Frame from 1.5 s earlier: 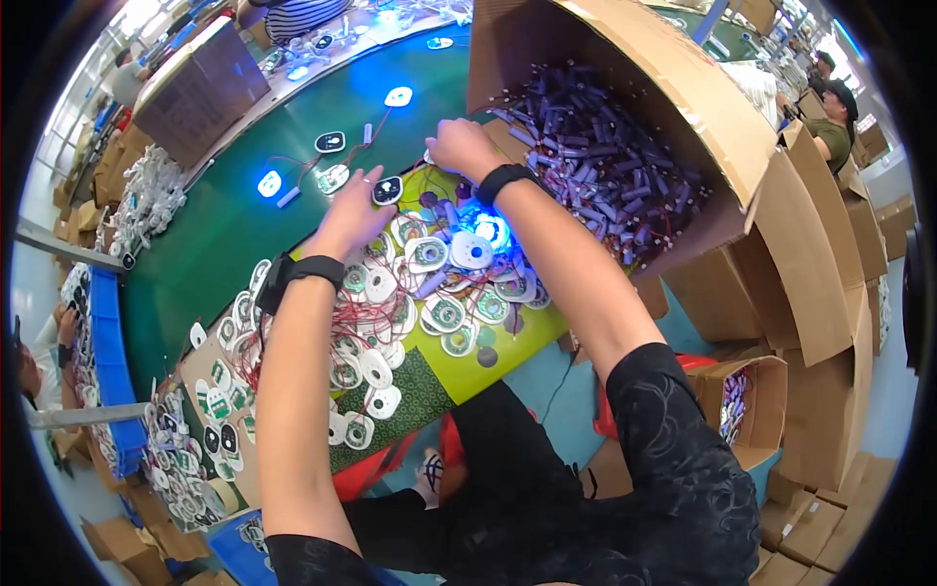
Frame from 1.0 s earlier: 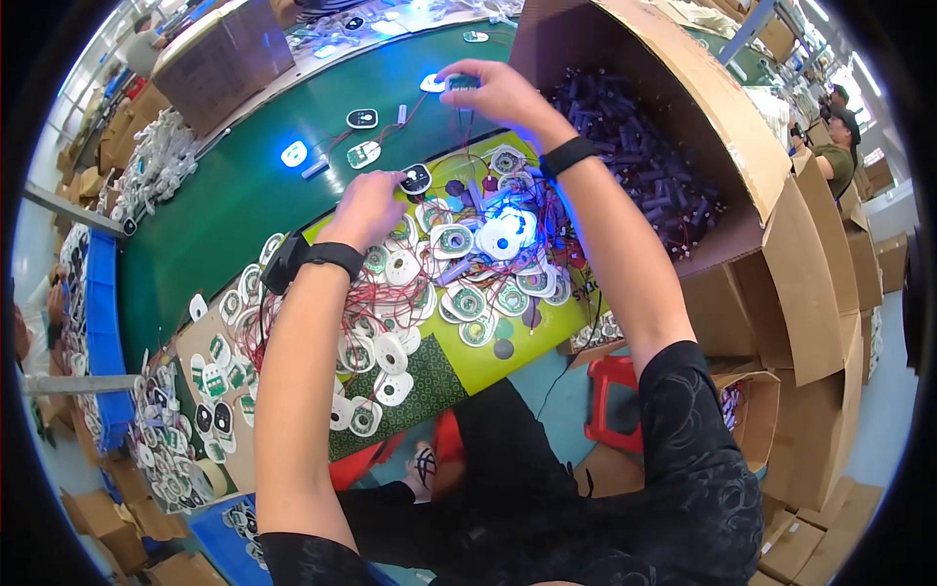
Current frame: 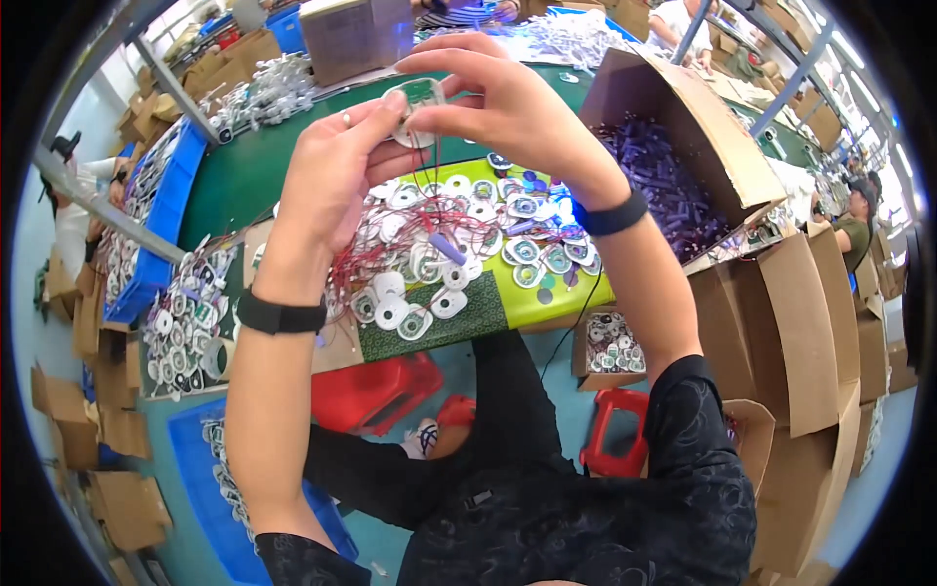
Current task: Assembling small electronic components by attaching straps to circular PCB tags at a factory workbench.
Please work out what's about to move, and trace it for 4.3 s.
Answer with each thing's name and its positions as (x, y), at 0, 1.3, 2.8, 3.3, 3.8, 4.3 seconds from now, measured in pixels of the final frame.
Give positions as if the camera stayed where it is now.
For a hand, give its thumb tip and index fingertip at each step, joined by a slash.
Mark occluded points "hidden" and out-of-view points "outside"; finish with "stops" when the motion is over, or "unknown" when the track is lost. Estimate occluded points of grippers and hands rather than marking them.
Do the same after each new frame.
white oval module with green PCB and wires: (417, 111) (284, 212) (228, 219) (220, 215) (235, 215) (246, 214)
purple cylindrical battery with leads: (447, 248) (338, 289) (313, 267) (300, 284) stops
left hand: (396, 94)/(419, 107) (254, 211)/(277, 201) (207, 216)/(225, 212) (200, 216)/(214, 215) (214, 216)/(226, 212) (224, 214)/(234, 207)
right hand: (421, 121)/(412, 78) (350, 224)/(317, 245) (370, 246)/(360, 248) (364, 252)/(341, 273) (327, 290)/(316, 268) (318, 258)/(289, 240)

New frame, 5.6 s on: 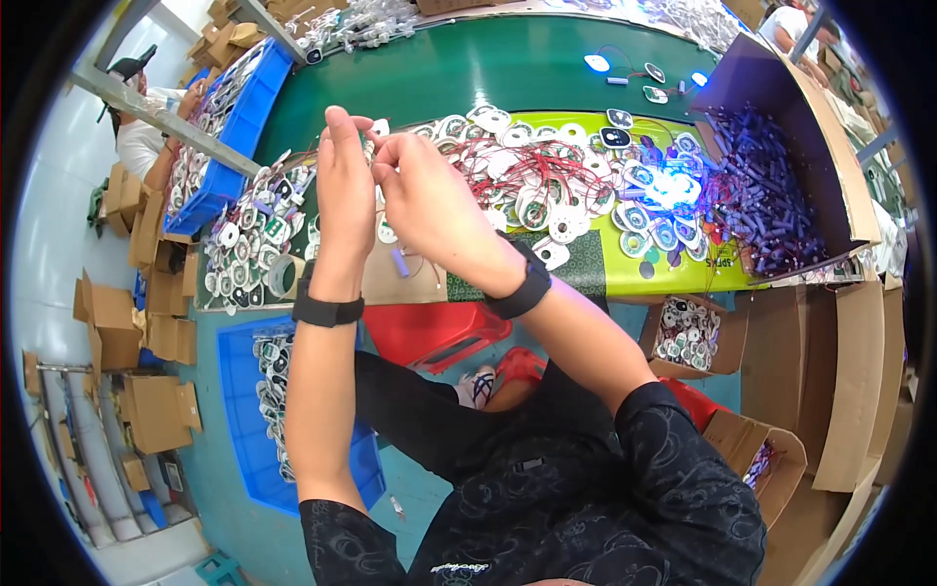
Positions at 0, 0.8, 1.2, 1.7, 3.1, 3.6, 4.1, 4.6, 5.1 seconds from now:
white oval module with green PCB and wires: (366, 149) (370, 177) (377, 180) (348, 178) (266, 256) (360, 327) (412, 403) (393, 398) (428, 355)
purple cylindrical battery with leads: (400, 261) (400, 261) (400, 261) (400, 261) (400, 261) (400, 261) (397, 264) (389, 313) (411, 328)
left hand: (330, 115)/(374, 122) (328, 155)/(367, 173) (348, 159)/(374, 177) (289, 150)/(346, 149) (218, 208)/(298, 181) (263, 295)/(355, 270) (388, 389)/(405, 376) (366, 373)/(390, 361) (417, 326)/(435, 329)
right hand: (385, 172)/(385, 159) (379, 205)/(389, 208) (391, 214)/(400, 216) (402, 171)/(399, 187) (753, 349)/(764, 350) (465, 361)/(461, 288) (408, 281)/(401, 266) (403, 316)/(381, 302) (445, 351)/(421, 327)

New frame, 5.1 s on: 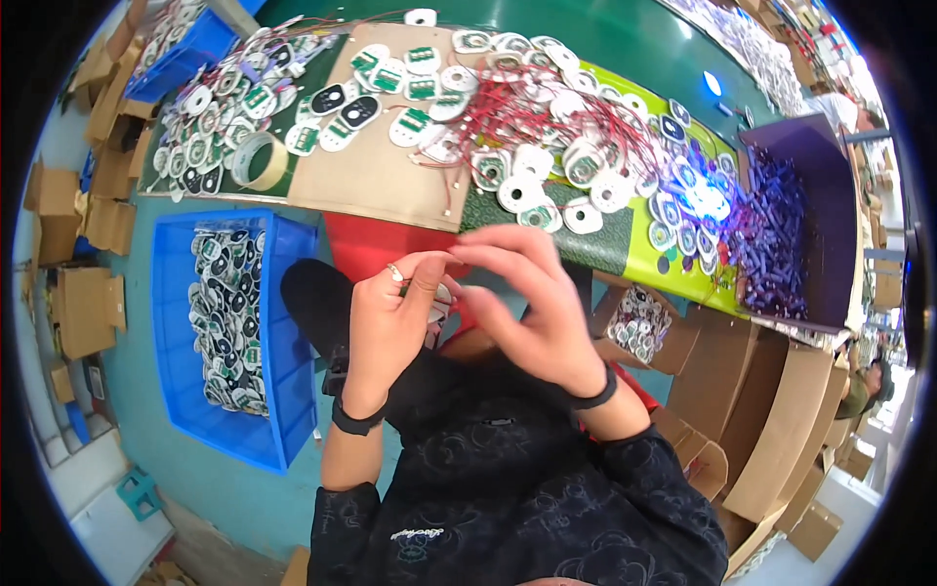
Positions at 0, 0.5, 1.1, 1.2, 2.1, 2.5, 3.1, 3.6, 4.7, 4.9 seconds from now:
white oval module with green PCB and wires: (436, 297) (416, 298) (435, 278) (438, 277) (461, 244) (467, 237) (457, 226) (462, 223) (451, 219) (454, 221)
purple cylindrical battery with leads: (420, 259) (453, 288) hidden hidden hidden hidden hidden hidden hidden hidden
left hand: (433, 259)/(448, 267) (441, 273)/(432, 242) (474, 253)/(468, 240) (475, 253)/(470, 240) (442, 230)/(449, 216) (456, 241)/(445, 210) (446, 233)/(431, 207) (447, 231)/(430, 202) (439, 228)/(415, 194) (443, 230)/(424, 199)
right hand: (469, 301)/(453, 266) (500, 244)/(490, 228) (488, 259)/(488, 243) (490, 259)/(489, 249) (479, 263)/(482, 251) (482, 259)/(485, 248) (480, 248)/(478, 240) (479, 241)/(482, 233) stops

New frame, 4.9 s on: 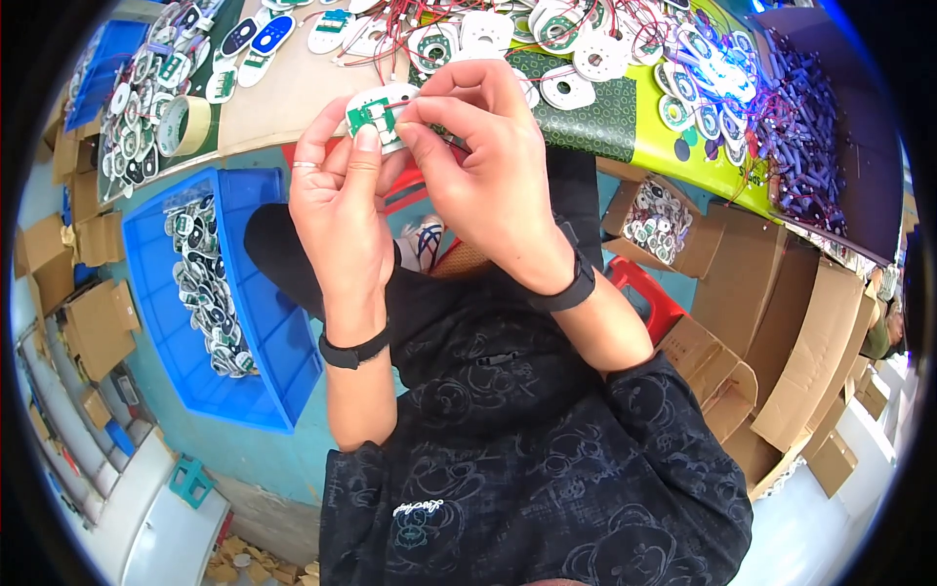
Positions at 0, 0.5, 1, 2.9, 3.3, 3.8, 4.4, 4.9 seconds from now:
white oval module with green PCB and wires: (382, 116) (385, 111) (382, 107) (483, 100) stops
left hand: (368, 130)/(347, 101) (365, 127)/(344, 96) (363, 122)/(339, 92) (470, 102)/(464, 78) (469, 101)/(462, 78) stops
right hand: (416, 130)/(414, 118) (408, 126)/(416, 108) (409, 130)/(411, 112) (506, 118)/(504, 107) (518, 103)/(512, 93) (512, 106)/(508, 99) stops

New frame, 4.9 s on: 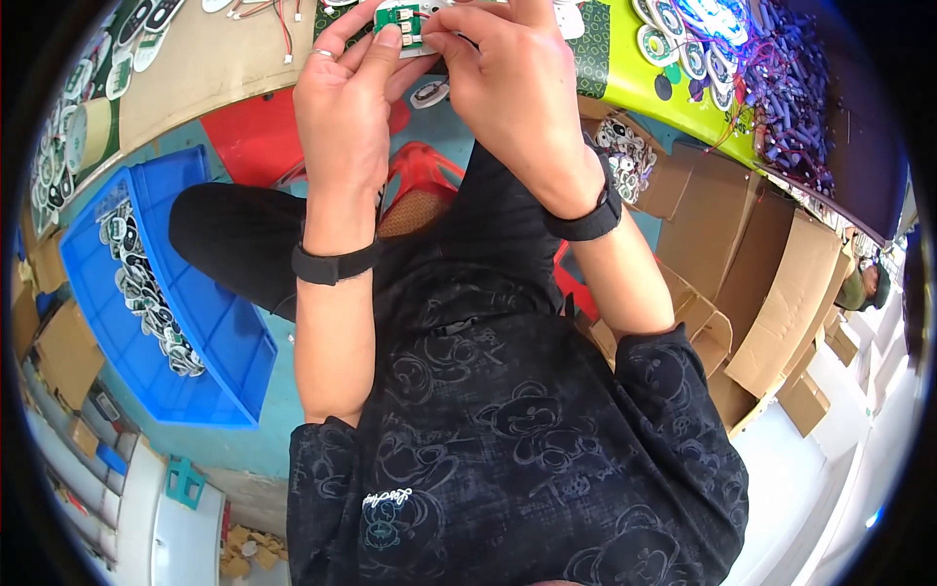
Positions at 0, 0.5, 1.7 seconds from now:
right hand: (455, 33)/(448, 26) (452, 29)/(445, 22) (476, 119)/(465, 114)

